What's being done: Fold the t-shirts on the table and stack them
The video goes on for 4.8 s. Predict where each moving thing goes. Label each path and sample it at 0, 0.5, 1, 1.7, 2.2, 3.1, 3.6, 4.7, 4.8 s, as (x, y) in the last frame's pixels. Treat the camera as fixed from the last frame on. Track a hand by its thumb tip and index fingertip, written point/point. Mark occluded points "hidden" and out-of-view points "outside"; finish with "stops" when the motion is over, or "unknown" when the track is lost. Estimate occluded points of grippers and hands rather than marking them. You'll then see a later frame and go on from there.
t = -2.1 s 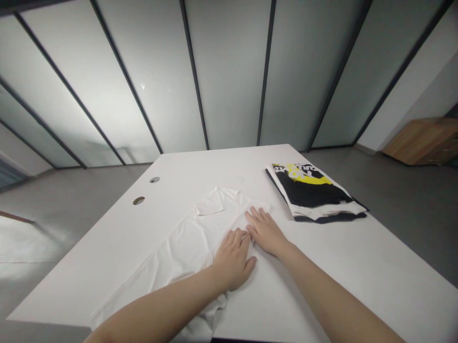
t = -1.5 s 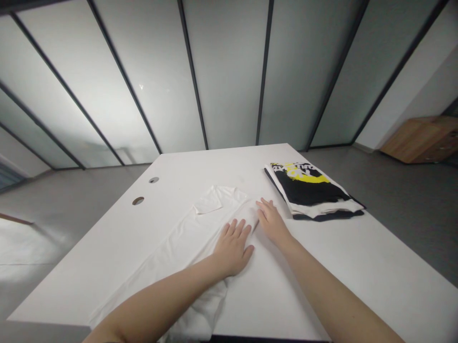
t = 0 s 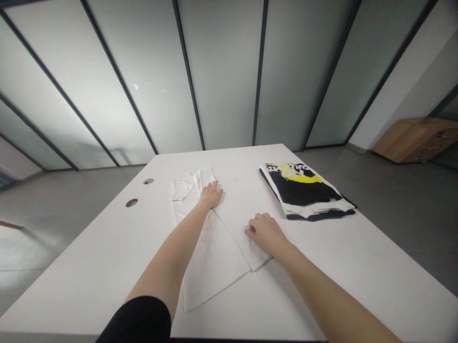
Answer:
white t-shirt: (209, 229) (201, 231) (208, 236) (209, 230) (209, 228) (207, 224) (209, 221) (208, 207) (207, 206)
left hand: (221, 190)/(219, 183) (204, 196)/(196, 194) (197, 205)/(195, 204) (170, 197)/(172, 193) (175, 203)/(174, 195) (181, 193)/(179, 188) (182, 196)/(181, 191) (156, 219)/(163, 214) (154, 224)/(162, 217)
right hand: (249, 229)/(250, 232) (241, 229)/(238, 228) (246, 225)/(246, 216) (250, 219)/(254, 208) (239, 227)/(242, 213) (251, 222)/(254, 209) (240, 229)/(239, 214) (247, 228)/(243, 216) (250, 224)/(246, 214)

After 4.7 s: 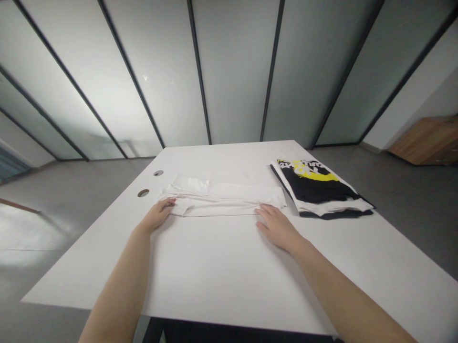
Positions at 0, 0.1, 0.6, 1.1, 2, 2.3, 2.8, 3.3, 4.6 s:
white t-shirt: (220, 200) (220, 199) (222, 197) (224, 205) (225, 219) (225, 212) stops
left hand: (170, 210)/(176, 205) (168, 214)/(175, 208) (172, 204)/(174, 204) (173, 210)/(169, 209) (163, 214)/(157, 220) (167, 205)/(167, 208) (169, 201)/(165, 201) (158, 198)/(154, 202) (192, 205)/(179, 197)
right hand: (260, 223)/(255, 211) (263, 219)/(258, 209) (271, 211)/(268, 212) (275, 204)/(278, 207) (279, 238)/(284, 242) (277, 216)/(283, 222) (281, 216)/(284, 219) (284, 215)/(287, 218) (252, 223)/(254, 209)

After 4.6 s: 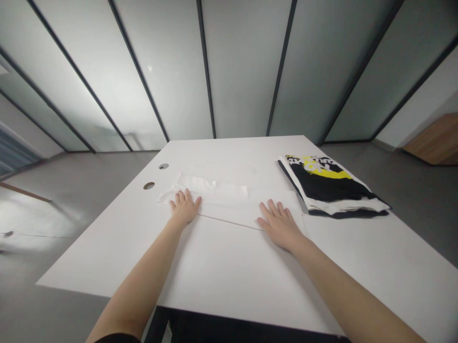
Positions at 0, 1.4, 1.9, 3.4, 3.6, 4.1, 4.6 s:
white t-shirt: (230, 205) (231, 204) (230, 204) (228, 208) (227, 207) (228, 209) (225, 215)
left hand: (198, 199)/(185, 191) (191, 196)/(184, 189) (196, 195)/(194, 183) (188, 191)/(179, 184) (196, 190)/(185, 187) (205, 185)/(195, 179) (216, 182)/(213, 174)
right hand: (259, 219)/(261, 205) (266, 216)/(271, 203) (267, 215)/(272, 202) (271, 226)/(271, 206) (267, 226)/(263, 208) (276, 240)/(266, 234) (268, 295)/(247, 282)

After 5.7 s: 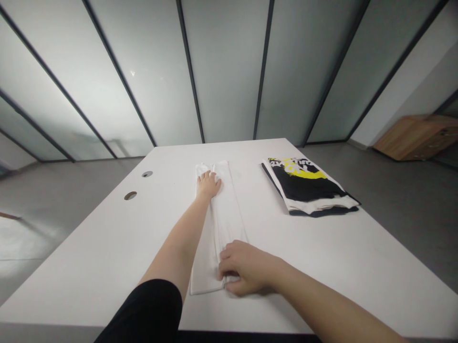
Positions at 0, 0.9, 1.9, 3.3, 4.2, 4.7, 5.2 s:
white t-shirt: (218, 212) (216, 191) (216, 189) (215, 193) stops
left hand: (219, 180)/(215, 175) (224, 188)/(219, 179) (218, 237)/(212, 233) (216, 242)/(214, 243) (220, 253)/(213, 253) (220, 252)/(219, 252) (220, 239)/(222, 241)
right hand: (230, 289)/(222, 284) (229, 252)/(216, 238) (235, 232)/(232, 231) (222, 245)/(223, 243) (227, 240)/(226, 242) (229, 234)/(226, 234) (230, 235)/(227, 231)

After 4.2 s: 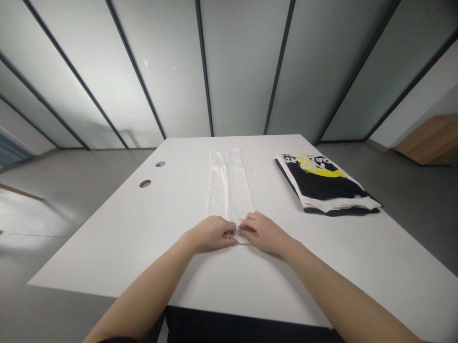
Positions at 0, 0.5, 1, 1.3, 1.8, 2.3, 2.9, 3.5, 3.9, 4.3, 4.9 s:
white t-shirt: (229, 187) (229, 187) (229, 187) (229, 187) (230, 195) (230, 197) (228, 213) (234, 216) (230, 235) (225, 234) (226, 235)
left hand: (234, 243)/(227, 243) (234, 243)/(233, 242) (235, 230)/(236, 232) (235, 246)/(238, 240) (233, 235)/(226, 241) (231, 225)/(226, 207) (228, 197)/(222, 196) (242, 193)/(235, 184) (224, 202)/(229, 195) (239, 220)/(234, 203) (242, 224)/(235, 205)
right hand: (241, 232)/(240, 234) (243, 226)/(240, 226) (244, 227)/(240, 224) (244, 227)/(241, 225) (241, 253)/(238, 258) (240, 233)/(235, 217) (235, 242)/(227, 230) (248, 221)/(241, 221) (241, 224)/(237, 211) (242, 199)/(243, 188) (251, 180)/(255, 173)

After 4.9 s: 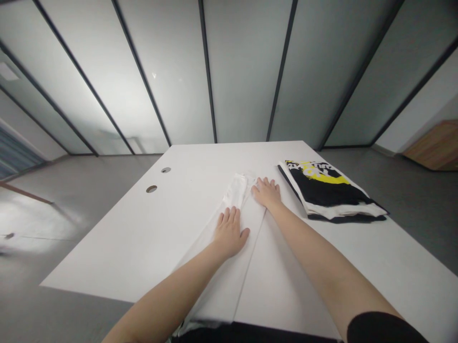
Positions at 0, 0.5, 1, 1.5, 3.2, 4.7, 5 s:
white t-shirt: (230, 240) (229, 242) (230, 241) (229, 242) (231, 248) (243, 248) (243, 247)
left hand: (246, 229)/(239, 210) (249, 240)/(240, 216) (242, 233)/(234, 215) (244, 233)/(236, 215) (228, 187)/(226, 194) (234, 182)/(230, 180) (231, 179)/(229, 179)
right hand: (254, 186)/(258, 179) (234, 203)/(228, 196) (241, 189)/(241, 182) (246, 201)/(248, 190) (262, 202)/(274, 208) (247, 182)/(246, 178) (247, 180)/(248, 179)

